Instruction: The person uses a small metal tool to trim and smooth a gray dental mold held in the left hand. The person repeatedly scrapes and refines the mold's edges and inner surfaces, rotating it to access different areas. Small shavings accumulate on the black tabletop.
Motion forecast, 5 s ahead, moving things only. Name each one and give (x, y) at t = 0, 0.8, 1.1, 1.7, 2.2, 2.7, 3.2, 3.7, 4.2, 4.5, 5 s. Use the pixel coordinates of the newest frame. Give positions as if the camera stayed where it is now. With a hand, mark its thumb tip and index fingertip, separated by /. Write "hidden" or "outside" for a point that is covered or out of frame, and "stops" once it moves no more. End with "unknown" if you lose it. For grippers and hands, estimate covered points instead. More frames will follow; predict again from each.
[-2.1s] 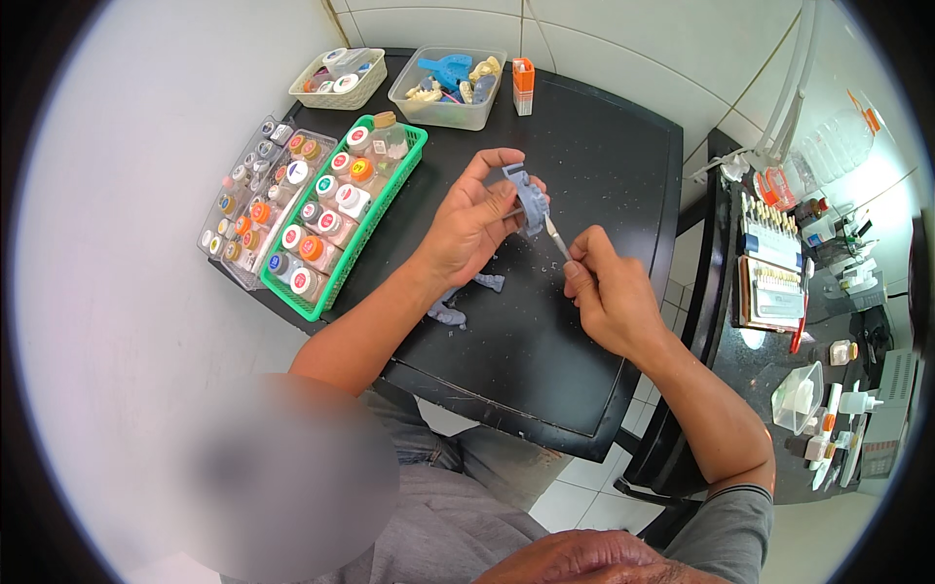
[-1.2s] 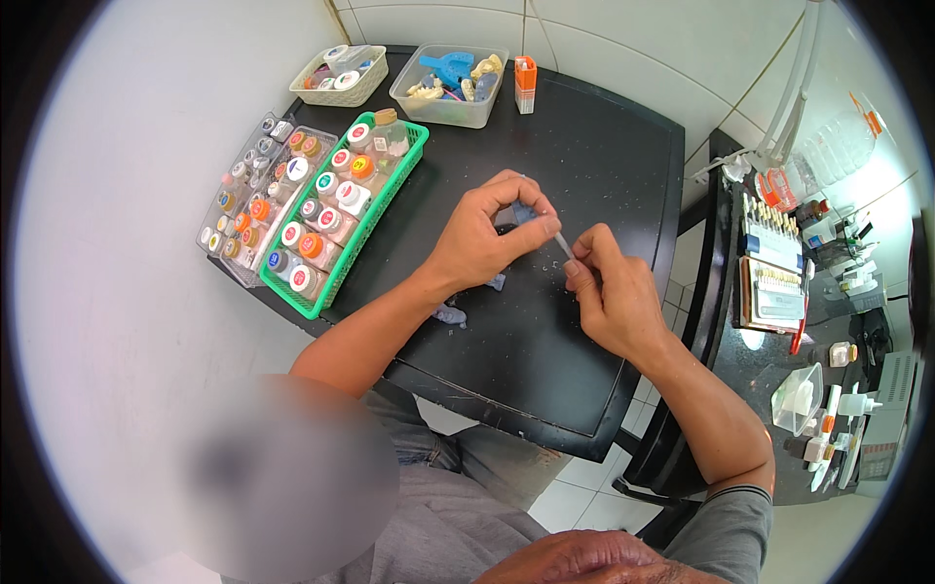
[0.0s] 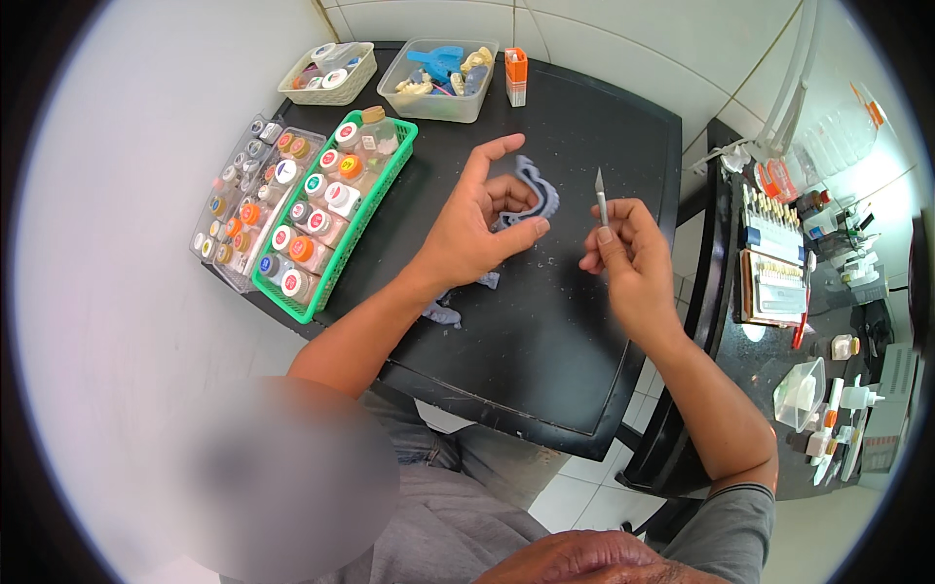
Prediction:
gray dental mold: (536, 196) (570, 232) (570, 238) (527, 187) (545, 180) (567, 194) (567, 194) (564, 199) (561, 201) stops
small metal craft knife: (603, 210) (614, 223) (614, 230) (597, 213) (610, 214) (616, 223) (616, 223) (613, 226) stops
left hand: (541, 227)/(528, 151) (572, 265)/(572, 196) (576, 271)/(579, 193) (547, 208)/(538, 147) (580, 207)/(571, 138) (596, 220)/(595, 147) (594, 220)/(596, 149) (593, 220)/(595, 155) (592, 225)/(594, 159) (587, 227)/(590, 160) (594, 226)/(593, 171)
right hand: (597, 229)/(594, 217) (591, 236)/(587, 228) (593, 238)/(590, 243) (598, 230)/(591, 211) (625, 230)/(617, 210) (629, 240)/(622, 222) (627, 241)/(621, 221) (625, 244)/(620, 220) stops

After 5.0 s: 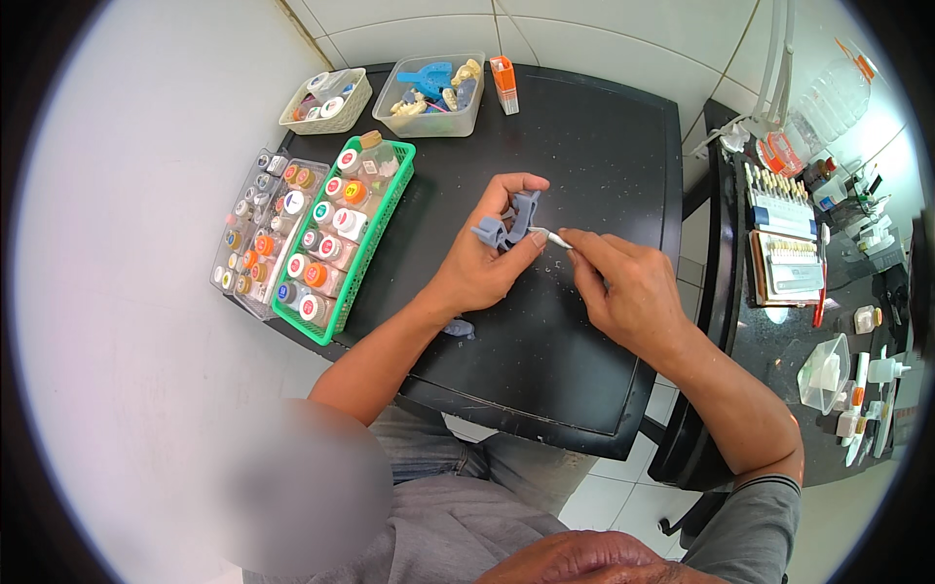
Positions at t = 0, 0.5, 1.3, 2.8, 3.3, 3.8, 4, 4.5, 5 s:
gray dental mold: (510, 226) (503, 226) (492, 220) (494, 209) (493, 215) (495, 217) (496, 217) stops
left hand: (546, 240)/(542, 185) (539, 238)/(538, 193) (534, 243)/(524, 176) (477, 180)/(521, 164) (529, 228)/(526, 169) (532, 228)/(527, 172) (532, 228)/(528, 176) (532, 226)/(530, 187) (532, 226)/(530, 190)

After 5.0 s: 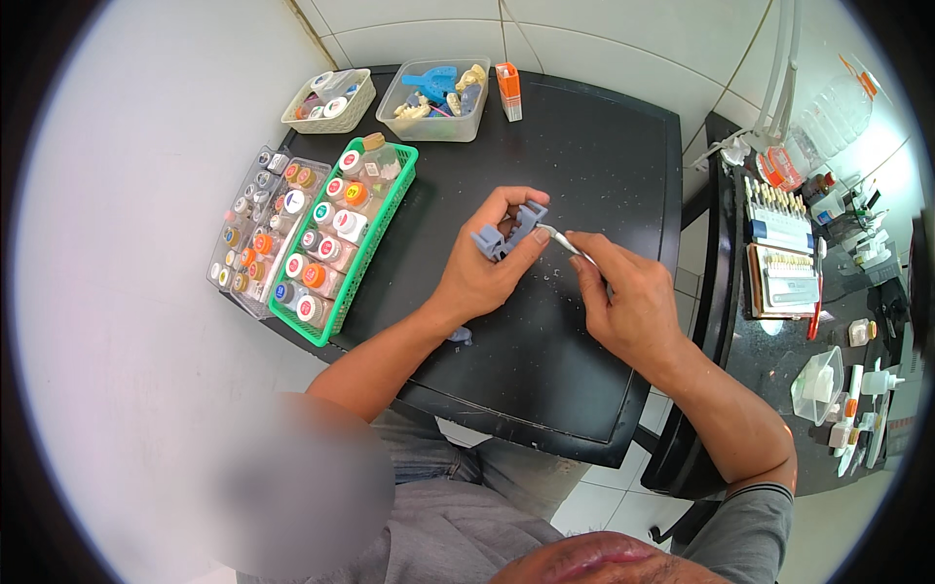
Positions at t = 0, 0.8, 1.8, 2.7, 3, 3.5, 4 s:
left hand: (544, 237)/(542, 202) (551, 239)/(546, 204) (544, 241)/(542, 222) (544, 245)/(541, 223) (546, 248)/(539, 214) (542, 244)/(536, 224) (539, 244)/(538, 231)

